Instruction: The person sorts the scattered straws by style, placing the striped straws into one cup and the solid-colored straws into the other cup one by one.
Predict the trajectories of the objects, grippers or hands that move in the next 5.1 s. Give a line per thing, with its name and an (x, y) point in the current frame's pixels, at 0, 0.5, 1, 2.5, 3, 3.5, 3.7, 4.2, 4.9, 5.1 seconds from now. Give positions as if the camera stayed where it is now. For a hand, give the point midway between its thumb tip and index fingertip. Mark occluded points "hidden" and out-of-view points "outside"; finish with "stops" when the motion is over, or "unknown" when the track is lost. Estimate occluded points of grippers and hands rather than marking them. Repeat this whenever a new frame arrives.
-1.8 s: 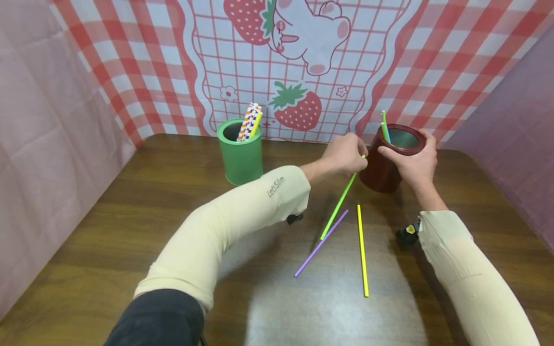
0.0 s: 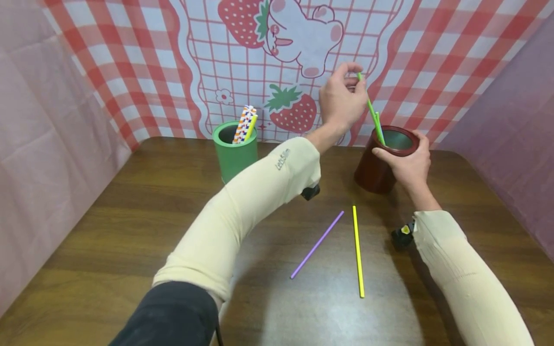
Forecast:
green straw: (373, 112) (379, 130) (380, 131) (380, 131) (380, 131) (380, 131) (380, 131) (380, 131) hidden hidden
yellow straw: (358, 251) (358, 251) (358, 251) (358, 252) (347, 251) (351, 226) (354, 211) (363, 160) (365, 102) (366, 108)
left hand: (369, 77) (378, 106) (379, 120) (363, 211) (369, 217) (373, 188) (376, 171) (371, 117) (356, 68) (355, 75)

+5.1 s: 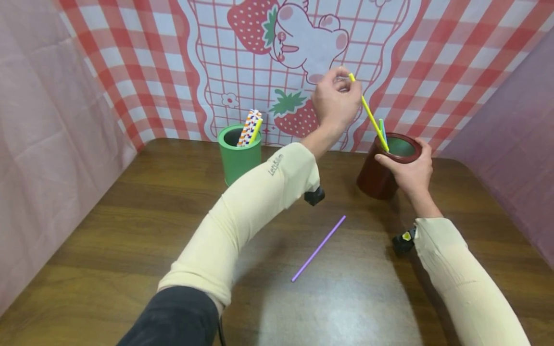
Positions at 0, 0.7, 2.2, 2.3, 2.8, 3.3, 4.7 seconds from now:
yellow straw: (370, 114) (377, 132) (384, 140) stops
purple straw: (319, 248) (319, 248) (319, 248) (319, 248) (317, 249) (312, 242) (361, 149)
left hand: (359, 82) (370, 115) (351, 205) (350, 210) (345, 220) (348, 222) (379, 109)

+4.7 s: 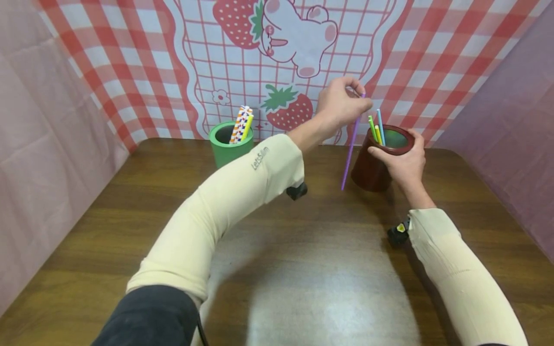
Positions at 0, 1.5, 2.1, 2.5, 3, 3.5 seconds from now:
purple straw: (352, 143) (370, 123) (378, 133) stops
left hand: (370, 101) (366, 101) (356, 106) (342, 112) (313, 108) (265, 110)

